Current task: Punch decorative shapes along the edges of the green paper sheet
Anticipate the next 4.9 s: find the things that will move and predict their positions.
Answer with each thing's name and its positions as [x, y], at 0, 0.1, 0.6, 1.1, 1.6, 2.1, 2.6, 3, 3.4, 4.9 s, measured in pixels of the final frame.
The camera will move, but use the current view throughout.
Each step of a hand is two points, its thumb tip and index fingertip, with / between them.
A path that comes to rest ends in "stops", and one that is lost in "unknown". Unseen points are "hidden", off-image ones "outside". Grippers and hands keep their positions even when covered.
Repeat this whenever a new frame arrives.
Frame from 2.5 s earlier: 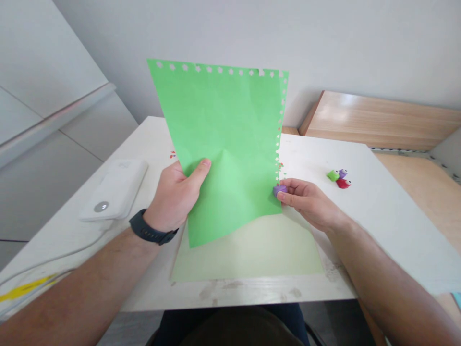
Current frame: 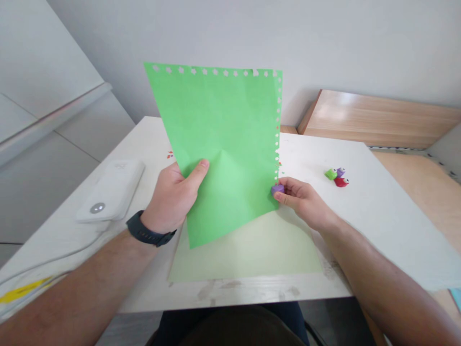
purple craft punch: [278, 190] [278, 190] [279, 191] [282, 184] [295, 172] [302, 168] [300, 170] [298, 169] [306, 170] [324, 177]
right hand: [273, 195]/[272, 190] [273, 195]/[272, 190] [273, 194]/[274, 189] [280, 187]/[278, 181] [294, 173]/[293, 169] [298, 174]/[299, 160] [298, 177]/[300, 162] [297, 177]/[295, 163] [306, 174]/[309, 165] [233, 184]/[233, 171]

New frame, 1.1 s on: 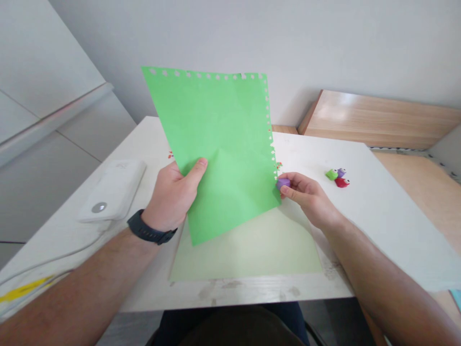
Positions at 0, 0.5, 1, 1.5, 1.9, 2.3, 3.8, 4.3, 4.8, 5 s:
bright green paper sheet: [221, 149] [222, 153] [223, 155] [224, 156] [224, 156] [224, 156] hidden [173, 125] [197, 139] [211, 148]
purple craft punch: [283, 184] [296, 173] [303, 168] [300, 170] [299, 169] [307, 170] [324, 177] stops
right hand: [281, 188]/[278, 181] [295, 173]/[294, 169] [298, 174]/[300, 160] [298, 177]/[301, 162] [298, 178]/[296, 163] [307, 174]/[309, 165] [233, 184]/[234, 171] unknown

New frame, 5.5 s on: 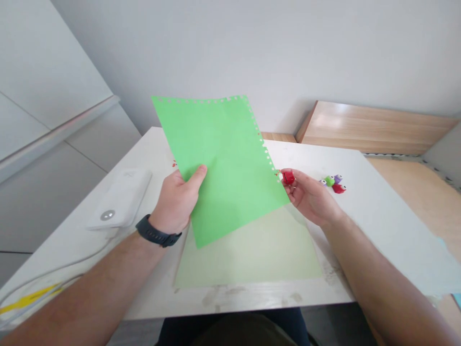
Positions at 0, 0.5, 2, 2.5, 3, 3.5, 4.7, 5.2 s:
right hand: [294, 173]/[283, 173] [290, 178]/[285, 175] [287, 185]/[282, 180] stops

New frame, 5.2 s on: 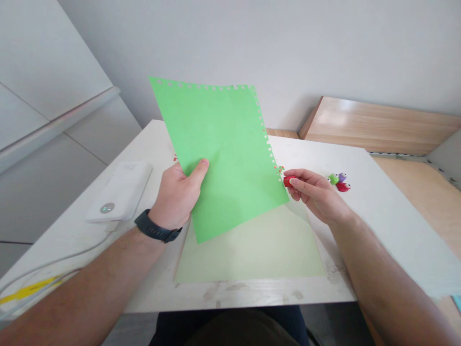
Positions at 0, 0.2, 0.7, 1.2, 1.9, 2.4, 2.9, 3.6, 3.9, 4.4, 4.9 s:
bright green paper sheet: [224, 155] [224, 155] [224, 154] [221, 150] [222, 149] [222, 147] stops
red craft punch: [289, 181] [288, 181] [287, 183] [282, 187] [281, 188] stops
right hand: [291, 181]/[286, 176] [291, 181]/[286, 176] [290, 183]/[285, 178] [283, 192]/[280, 183] [282, 192]/[279, 184] [280, 193]/[277, 186] [279, 194]/[276, 187] stops

